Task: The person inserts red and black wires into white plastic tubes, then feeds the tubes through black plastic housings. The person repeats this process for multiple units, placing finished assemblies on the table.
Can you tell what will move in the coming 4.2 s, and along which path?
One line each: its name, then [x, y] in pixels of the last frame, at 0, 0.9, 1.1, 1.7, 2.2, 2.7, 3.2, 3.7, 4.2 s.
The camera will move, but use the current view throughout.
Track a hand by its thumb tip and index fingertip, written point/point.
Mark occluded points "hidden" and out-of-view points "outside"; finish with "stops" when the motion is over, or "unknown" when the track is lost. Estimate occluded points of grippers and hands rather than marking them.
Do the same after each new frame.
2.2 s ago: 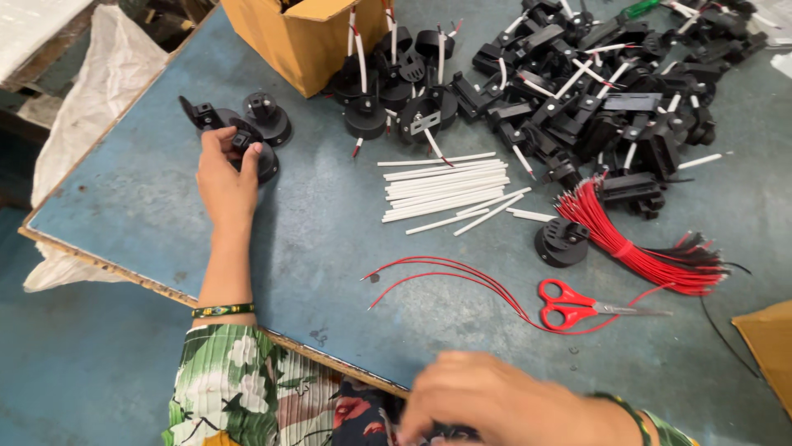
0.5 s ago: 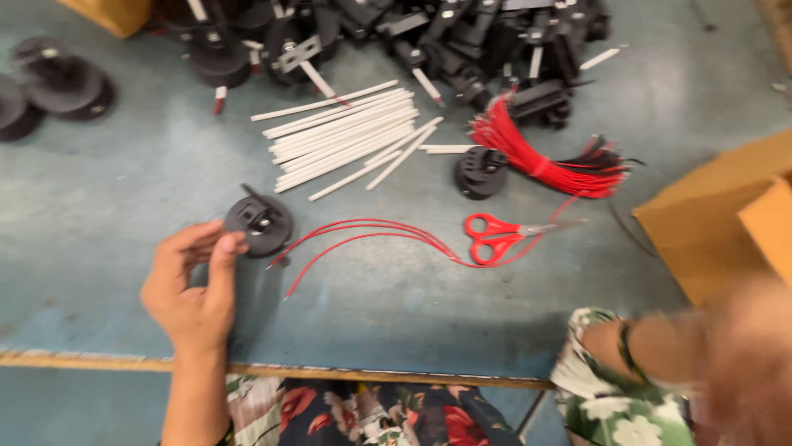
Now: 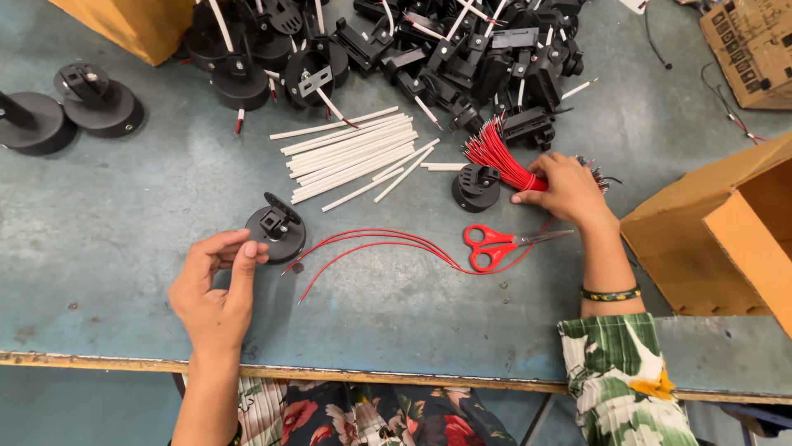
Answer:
bundle of red and black wires: [526, 177] [673, 222] [717, 254] [735, 377] [704, 382] [689, 342] [581, 271] [535, 286] [528, 286]
single red wire: [520, 258] [520, 258] [517, 255] [355, 275] [382, 199] stops
single black wire: [592, 203] [592, 203] [592, 203] [592, 203] [575, 192] [579, 190] [408, 286] [393, 304] [393, 304]
left hand: [252, 242]/[242, 233] [444, 306]/[438, 289] [436, 286]/[442, 276] [234, 300]/[237, 290] [559, 241]/[564, 238] [480, 198]/[486, 189] [379, 322]/[374, 299] [350, 289]/[348, 259] [352, 293]/[351, 280]
right hand: [512, 200]/[530, 175] [721, 220]/[674, 204] [754, 277]/[730, 261] [775, 429]/outside [700, 415]/[681, 423] [708, 375]/[693, 380] [615, 260]/[586, 280] [562, 259]/[535, 287] [553, 252]/[527, 285]

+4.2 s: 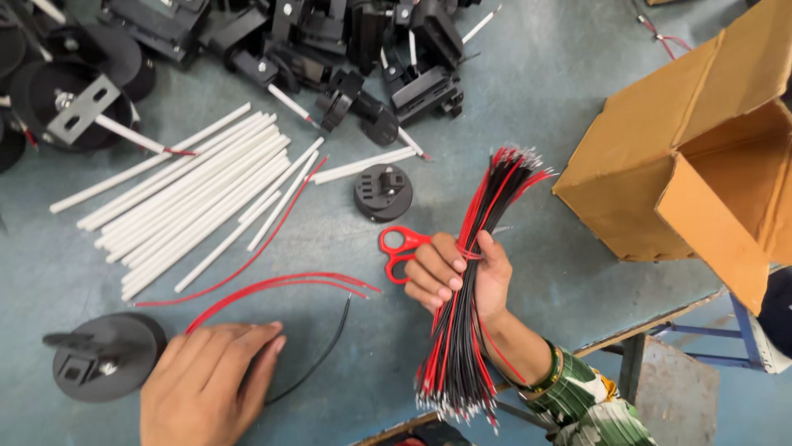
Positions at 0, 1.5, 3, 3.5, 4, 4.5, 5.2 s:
bundle of red and black wires: [468, 279] [438, 278] [409, 290] [407, 292] [406, 303] [439, 249] [489, 207]
small bunch of red wires: [272, 284] [259, 295] stops
pair of black wires: hidden [405, 357] [370, 371] [371, 351] [373, 360] [403, 393] [321, 362]
left hand: [277, 338]/[269, 327] [384, 363]/[391, 360] [387, 424]/[354, 366] [360, 359]/[347, 354] [352, 366]/[341, 359] [390, 412]/[378, 402] [273, 431]/[274, 426]
right hand: [487, 230]/[467, 271] [436, 258]/[429, 281] [391, 322]/[387, 291] [388, 324]/[382, 294] [394, 339]/[382, 306] [444, 246]/[425, 250] [517, 184]/[467, 170]

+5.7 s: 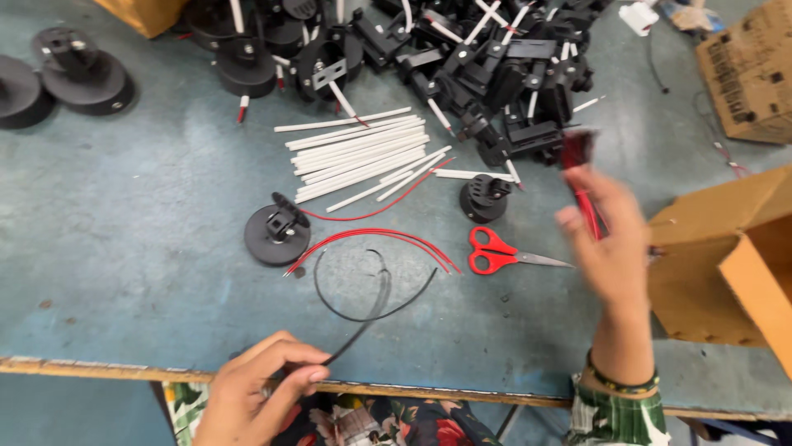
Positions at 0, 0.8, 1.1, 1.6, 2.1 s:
single red wire: [386, 206] [386, 206] [398, 188] [408, 211] [431, 215]
pair of black wires: [370, 317] [402, 307] [394, 316] [434, 294] [434, 294]
left hand: [318, 370]/[321, 361] [350, 257]/[343, 235] [353, 215]/[355, 206] [374, 218]/[365, 211] [400, 217]/[397, 214]
right hand: [558, 209]/[581, 171] [385, 337]/[375, 314] [387, 325]/[392, 314] [470, 256]/[472, 256] [521, 230]/[523, 222]

